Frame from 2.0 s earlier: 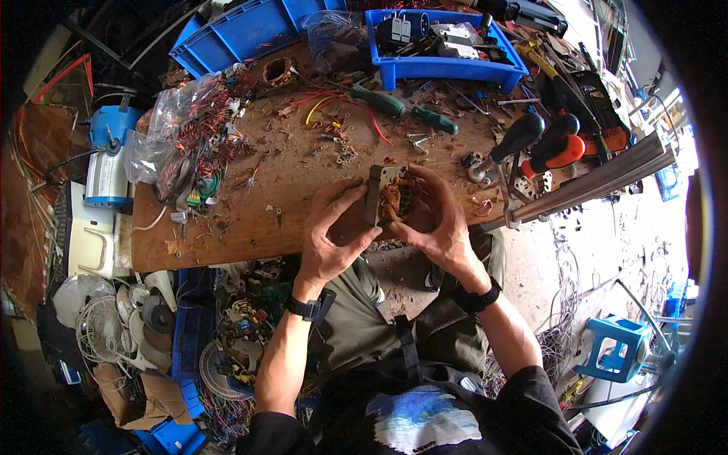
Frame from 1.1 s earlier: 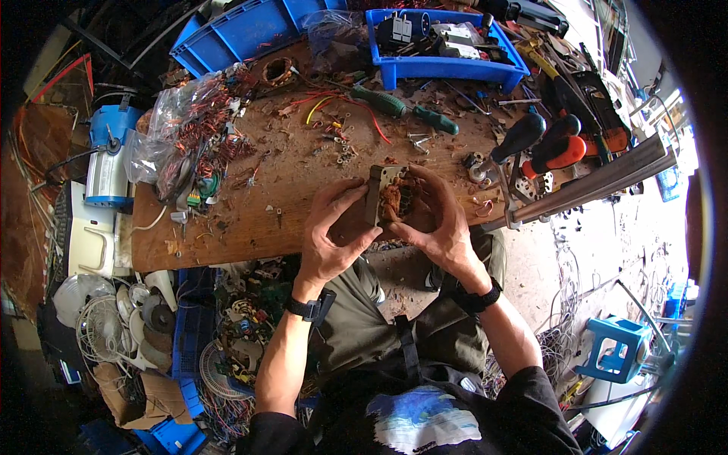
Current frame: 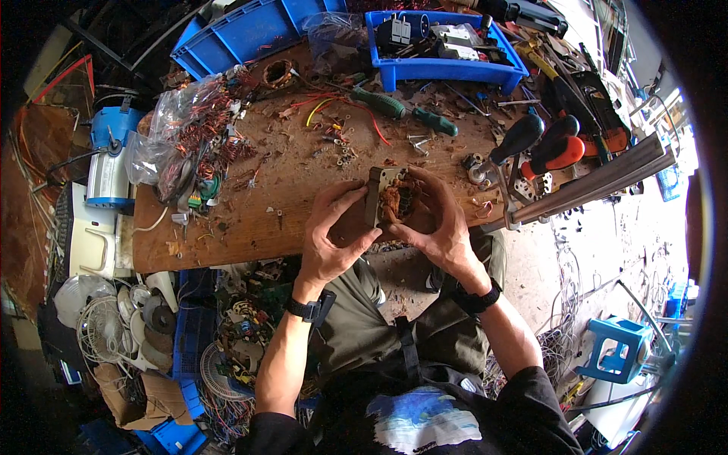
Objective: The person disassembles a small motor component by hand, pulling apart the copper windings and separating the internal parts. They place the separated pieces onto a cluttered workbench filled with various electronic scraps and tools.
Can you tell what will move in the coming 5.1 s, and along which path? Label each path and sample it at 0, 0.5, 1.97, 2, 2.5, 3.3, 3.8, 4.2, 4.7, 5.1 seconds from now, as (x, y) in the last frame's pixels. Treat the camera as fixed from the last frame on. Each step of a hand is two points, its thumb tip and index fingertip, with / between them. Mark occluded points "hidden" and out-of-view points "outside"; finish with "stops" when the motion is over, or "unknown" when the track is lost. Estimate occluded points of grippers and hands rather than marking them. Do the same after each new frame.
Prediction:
square motor stator with copper windings: (388, 198) (388, 198) (388, 198) (388, 197) (387, 198) (375, 193) (371, 188) (377, 183) (385, 187) (387, 187)
right hand: (392, 230)/(415, 171) (392, 231)/(414, 172) (393, 229)/(415, 169) (393, 229)/(415, 169) (392, 228)/(414, 169) (400, 220)/(407, 179) (400, 219)/(404, 181) (403, 212)/(409, 175) (412, 216)/(417, 181) (415, 217)/(424, 181)

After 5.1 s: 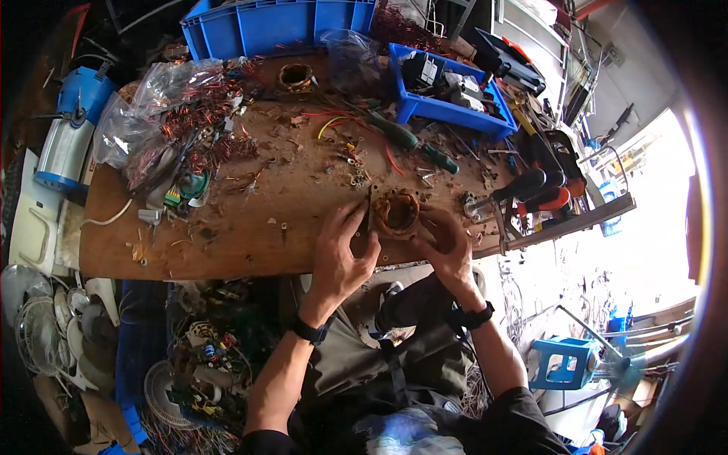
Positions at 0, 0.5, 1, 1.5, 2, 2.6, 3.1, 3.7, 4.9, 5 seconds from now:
square motor stator with copper windings: (395, 213) (395, 213) (392, 212) (381, 213) stops
left hand: (372, 232)/(366, 202) (371, 233)/(363, 204) (371, 232)/(362, 203) (356, 232)/(350, 203) (348, 231)/(345, 202) stops
right hand: (415, 243)/(424, 211) (414, 241)/(424, 208) (412, 242)/(422, 212) (402, 245)/(417, 216) (401, 245)/(414, 216) (405, 246)/(412, 216) (406, 246)/(412, 218) (401, 244)/(414, 223) stops

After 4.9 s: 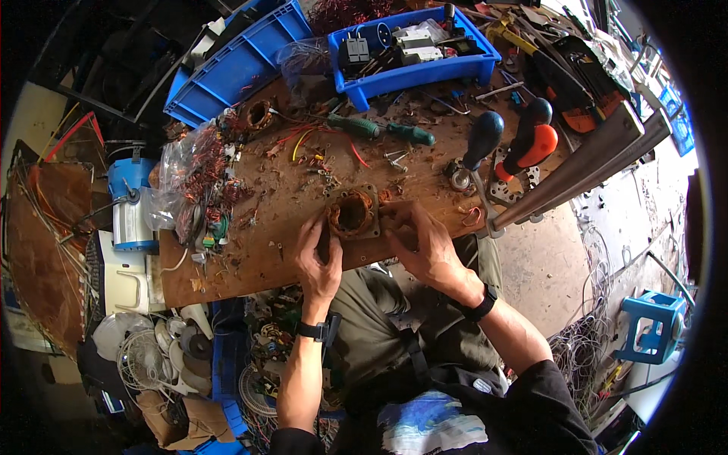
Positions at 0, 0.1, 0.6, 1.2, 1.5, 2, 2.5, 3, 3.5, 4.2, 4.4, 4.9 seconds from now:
square motor stator with copper windings: (354, 214) (354, 214) (354, 214) (354, 214) (354, 214) (355, 214) (359, 216) (371, 214) (381, 212) (379, 213) (381, 213) (379, 223)
left hand: (332, 237)/(323, 213) (332, 237)/(324, 214) (333, 236)/(324, 212) (333, 236)/(324, 211) (333, 237)/(323, 212) (333, 237)/(324, 212) (337, 239)/(326, 213) (346, 235)/(333, 206) (351, 235)/(339, 208) (356, 238)/(341, 208) (359, 241)/(343, 210) (366, 253)/(352, 220)
right hand: (392, 238)/(400, 217) (391, 238)/(400, 215) (391, 237)/(399, 216) (392, 236)/(400, 218) (392, 235)/(402, 219) (393, 235)/(403, 222) (383, 244)/(396, 208) (392, 240)/(406, 202) (396, 236)/(415, 197) (393, 238)/(413, 198) (391, 240)/(413, 196) (386, 256)/(400, 191)

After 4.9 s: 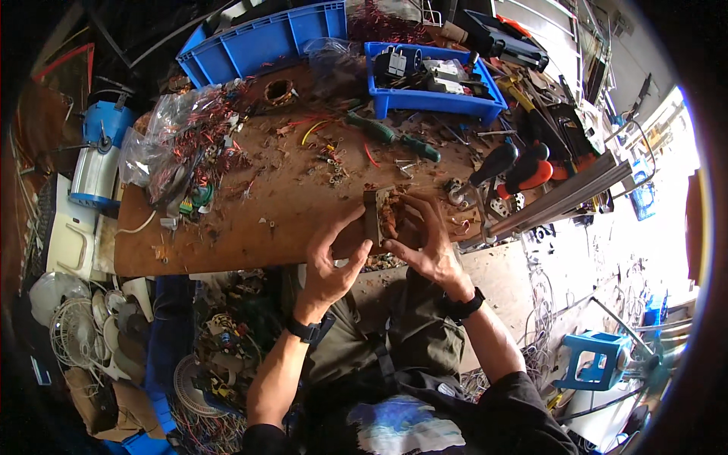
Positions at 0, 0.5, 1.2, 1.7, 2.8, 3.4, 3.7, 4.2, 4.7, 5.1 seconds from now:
left hand: (369, 243)/(362, 210) (386, 240)/(380, 204) (362, 220)/(350, 191) stops
right hand: (384, 250)/(404, 195) (384, 240)/(403, 198) (403, 220)/(403, 199) stops

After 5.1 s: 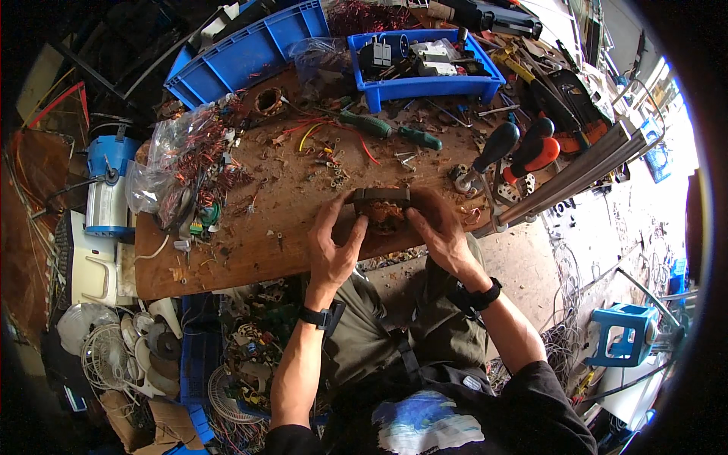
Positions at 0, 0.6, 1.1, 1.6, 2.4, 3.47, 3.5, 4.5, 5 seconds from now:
square motor stator with copper windings: (382, 205) (383, 204) (382, 204) (382, 204) (382, 204) (383, 204) (383, 204) (398, 202) (402, 199)
left hand: (362, 217)/(349, 192) (363, 219)/(349, 192) (363, 217)/(349, 191) (362, 218)/(349, 192) (362, 217)/(348, 190) (363, 217)/(349, 191) (363, 217)/(349, 191) (374, 215)/(359, 187) (378, 213)/(363, 183)
right hand: (410, 212)/(411, 193) (410, 213)/(411, 193) (411, 213)/(412, 194) (410, 213)/(412, 194) (410, 212)/(411, 193) (412, 212)/(412, 194) (412, 212)/(412, 194) (426, 206)/(428, 184) (432, 201)/(433, 178)

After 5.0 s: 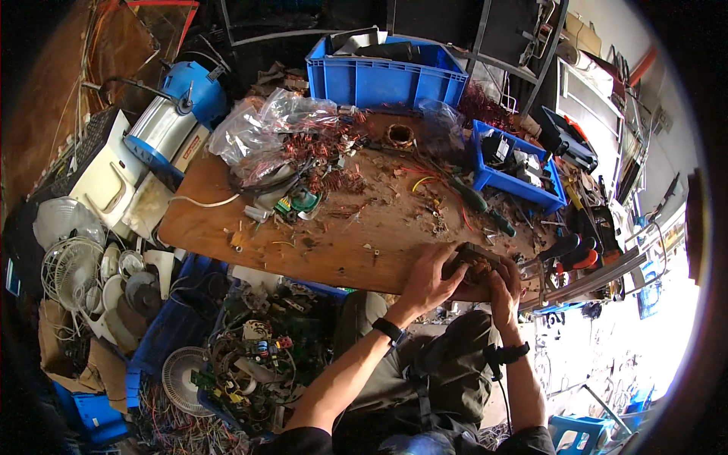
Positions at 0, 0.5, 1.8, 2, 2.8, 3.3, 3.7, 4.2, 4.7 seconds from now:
square motor stator with copper windings: (478, 263) (478, 264) (458, 263) (460, 263) (464, 259) (466, 262) (471, 269) (476, 264) (477, 279)
left hand: (465, 266)/(459, 239) (465, 267)/(461, 241) (445, 266)/(440, 243) (444, 266)/(438, 245) (443, 262)/(441, 240) (447, 262)/(442, 242) (455, 266)/(453, 246) (451, 259)/(453, 243) (431, 287)/(431, 275)
right hand: (496, 272)/(498, 256) (497, 273)/(500, 256) (465, 287)/(475, 262) (466, 285)/(476, 259) (470, 284)/(481, 253) (466, 287)/(486, 253) (465, 291)/(487, 260) (486, 269)/(485, 260) (505, 272)/(489, 268)

